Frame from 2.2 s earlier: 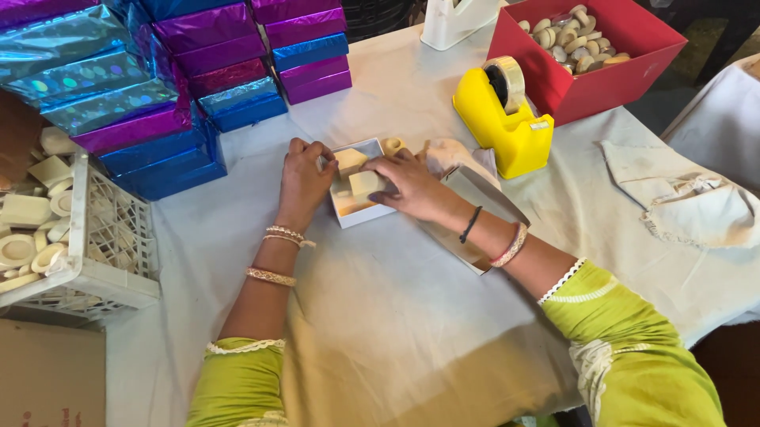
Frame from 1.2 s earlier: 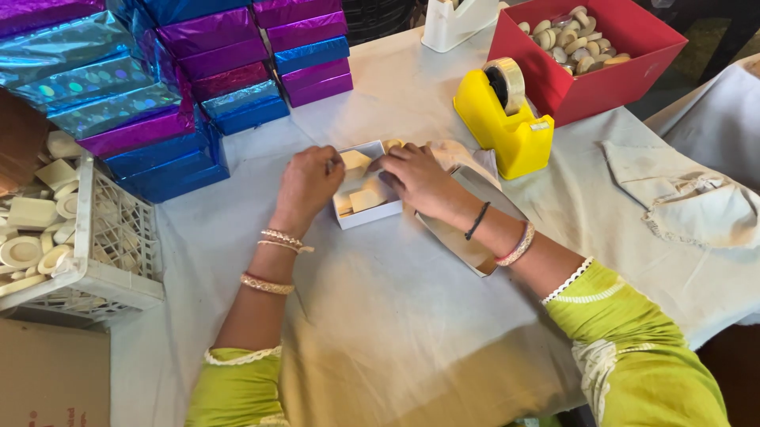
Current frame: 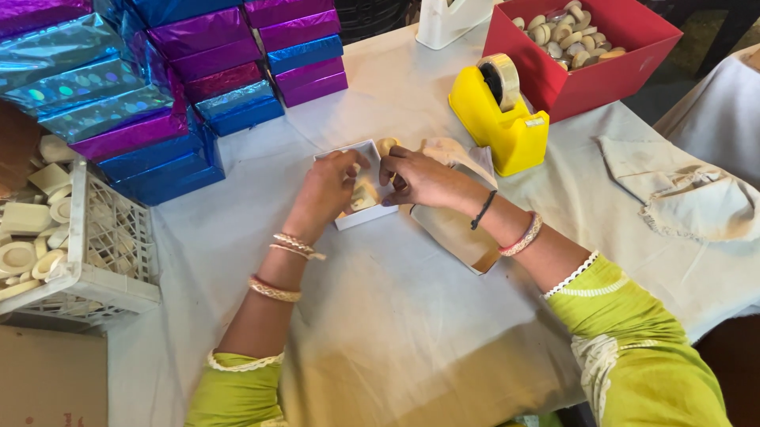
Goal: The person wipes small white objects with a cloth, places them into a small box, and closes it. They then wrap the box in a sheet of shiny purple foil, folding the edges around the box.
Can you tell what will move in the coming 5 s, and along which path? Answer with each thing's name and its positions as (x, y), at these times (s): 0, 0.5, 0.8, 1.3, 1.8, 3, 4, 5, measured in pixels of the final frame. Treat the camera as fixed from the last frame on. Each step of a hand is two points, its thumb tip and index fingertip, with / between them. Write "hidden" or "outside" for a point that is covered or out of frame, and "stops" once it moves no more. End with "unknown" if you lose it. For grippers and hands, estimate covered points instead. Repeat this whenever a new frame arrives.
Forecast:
cream square block: (363, 196) (354, 203) (354, 208) (362, 193) (353, 195) (359, 198) (365, 182) (369, 192)
left hand: (352, 184)/(367, 167) (335, 212)/(369, 195) (347, 222)/(377, 203) (359, 208)/(365, 190) (346, 209)/(362, 188) (355, 216)/(369, 192) (373, 184)/(359, 168) (330, 160)/(335, 152)

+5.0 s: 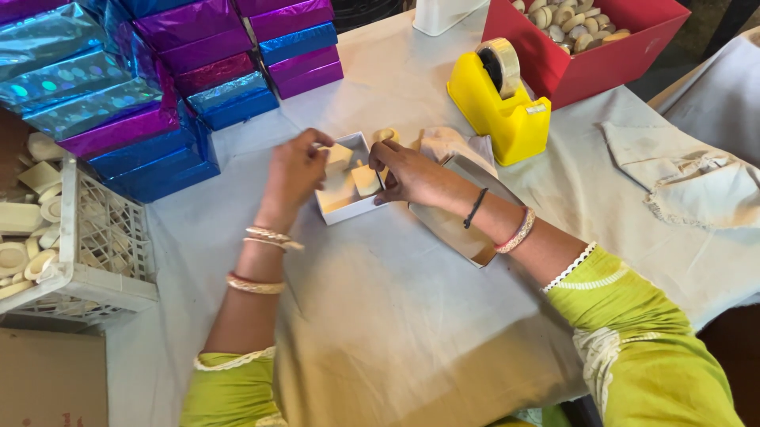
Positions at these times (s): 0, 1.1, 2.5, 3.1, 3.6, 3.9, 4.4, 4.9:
small white box base: (348, 179) (300, 212) (193, 269) stops
floral printed box lid: (465, 216) (465, 216) (465, 216) (465, 216) (459, 221) (397, 192) (336, 157) (340, 171)
cream ring-shaped piece: (385, 136) (386, 143) (319, 194) (316, 207) (316, 207) (316, 207) (316, 207) hidden
left hand: (325, 153)/(330, 145) (316, 183)/(307, 136) (299, 170)/(288, 152) (296, 175)/(288, 155) (288, 166)/(287, 158) (277, 152)/(289, 122) (293, 144)/(271, 119) (305, 158)/(296, 143)
right hand: (376, 203)/(378, 169) (386, 157)/(376, 137) (331, 206)/(314, 173) (334, 193)/(330, 163) (440, 261)/(440, 241) (398, 153)/(381, 147) (345, 128)/(336, 113) (354, 166)/(371, 156)

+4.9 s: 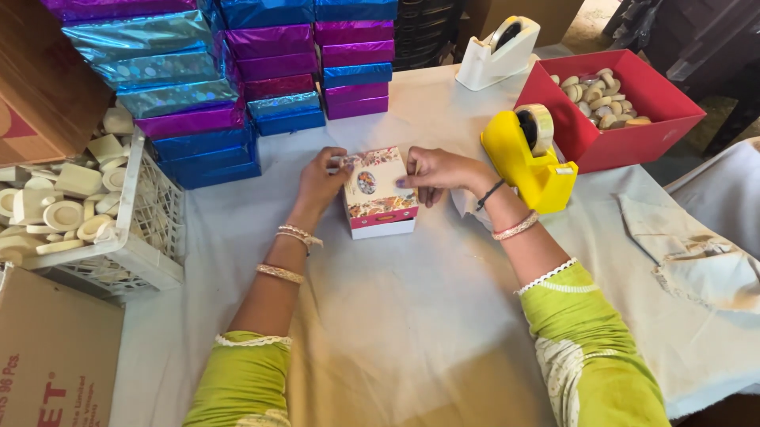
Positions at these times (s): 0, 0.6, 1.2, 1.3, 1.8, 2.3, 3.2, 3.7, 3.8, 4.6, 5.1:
small white box base: (382, 227) (382, 227) (413, 225) (416, 228) hidden hidden hidden hidden hidden hidden hidden
floral printed box lid: (379, 185) (381, 194) (383, 195) (383, 198) (382, 198) (390, 183) (394, 193) (388, 196) (388, 188) (375, 196) (375, 196)
left hand: (351, 167)/(344, 153) (379, 187)/(359, 159) (364, 186)/(351, 161) (361, 187)/(351, 163) (359, 182)/(350, 163) (379, 188)/(364, 162) unknown
right hand: (400, 181)/(413, 175) (399, 175)/(397, 152) (394, 177)/(386, 159) (394, 178)/(385, 159) (395, 229)/(375, 191) (414, 217)/(396, 173) (403, 211)/(400, 189) (404, 206)/(398, 188) (402, 206)/(397, 186) (418, 152)/(416, 163) (423, 151)/(422, 155)

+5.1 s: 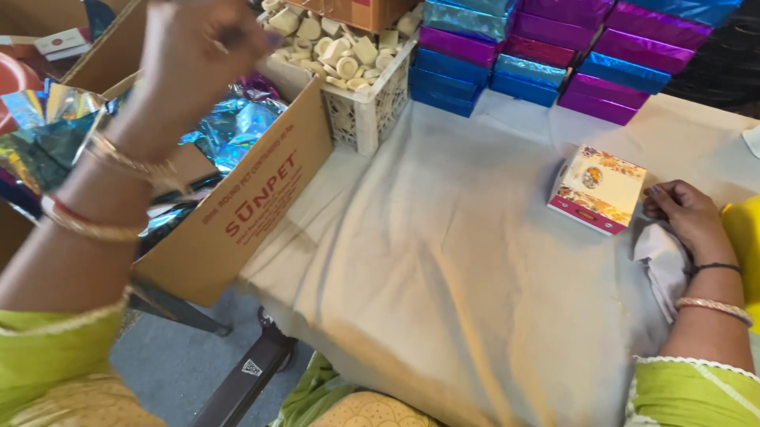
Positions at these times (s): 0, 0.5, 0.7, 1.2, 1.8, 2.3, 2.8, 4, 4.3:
shiny purple foil sheet: (255, 89) (255, 89) (255, 89) (257, 85) (240, 54) (242, 62) (252, 57) outside (457, 44)
left hand: (274, 41)/(258, 53) (216, 62)/(214, 40) (228, 73)/(234, 59) (247, 96)/(251, 69) outside (239, 22)/(242, 7) (237, 26)/(241, 18) (236, 124)/(232, 101) (251, 80)/(227, 41)
right hand: (654, 189)/(648, 193) (646, 193)/(647, 196) (647, 191)/(648, 194) (650, 197)/(648, 201) (643, 198)/(649, 200) (650, 170)/(654, 172) (357, 88)/(359, 56) outside outside

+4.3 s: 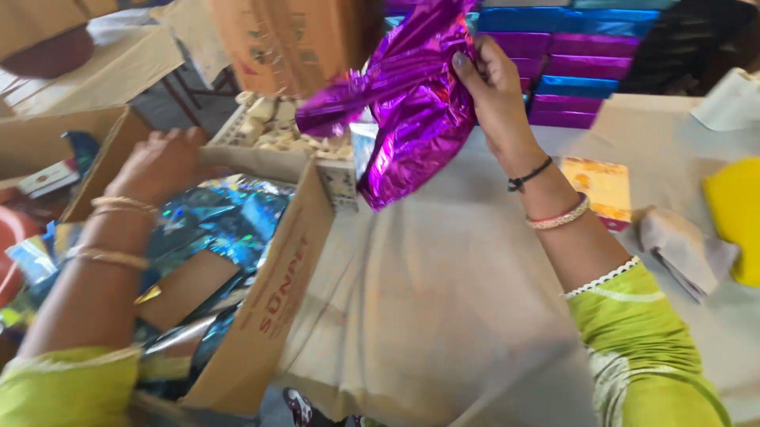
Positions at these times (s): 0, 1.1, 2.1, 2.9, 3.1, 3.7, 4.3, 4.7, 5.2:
shiny purple foil sheet: (410, 104) (512, 169) (543, 186) (554, 197) (552, 220) (545, 192) (539, 192) stops
left hand: (226, 175)/(196, 145) (527, 129)/(521, 119) (531, 143)/(530, 117) (529, 156)/(529, 137) (542, 168)/(547, 142) (545, 156)/(538, 128) (538, 142)/(536, 135) (528, 143)/(520, 145) (516, 141)/(511, 121)
right hand: (459, 50)/(451, 45) (618, 127)/(567, 142) (579, 151)/(585, 122) (602, 140)/(628, 122) (563, 166)/(574, 136) (582, 143)/(583, 146) (584, 143)/(583, 151) (585, 138)/(589, 148) (588, 139)/(591, 147)

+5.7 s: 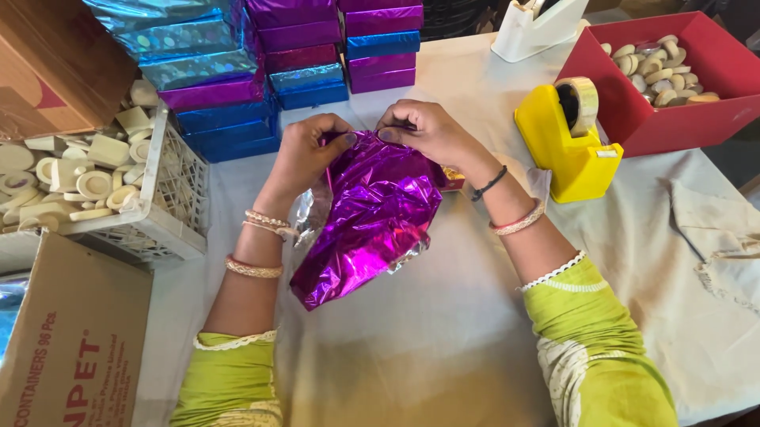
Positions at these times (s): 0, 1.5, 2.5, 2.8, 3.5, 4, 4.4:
shiny purple foil sheet: (366, 211) (372, 198) (374, 213) (354, 201) (331, 188) (329, 200) (333, 200)
left hand: (354, 140)/(351, 136) (346, 119)/(348, 128) (362, 128)/(340, 98) (364, 125)/(344, 94) (353, 141)/(343, 98) (355, 144)/(356, 117) (363, 152)/(365, 123)
right hand: (379, 136)/(382, 133) (426, 85)/(423, 91) (383, 156)/(385, 144) (373, 128)/(379, 117) (456, 72)/(464, 72) (508, 86)/(495, 80) (495, 76)/(489, 68)

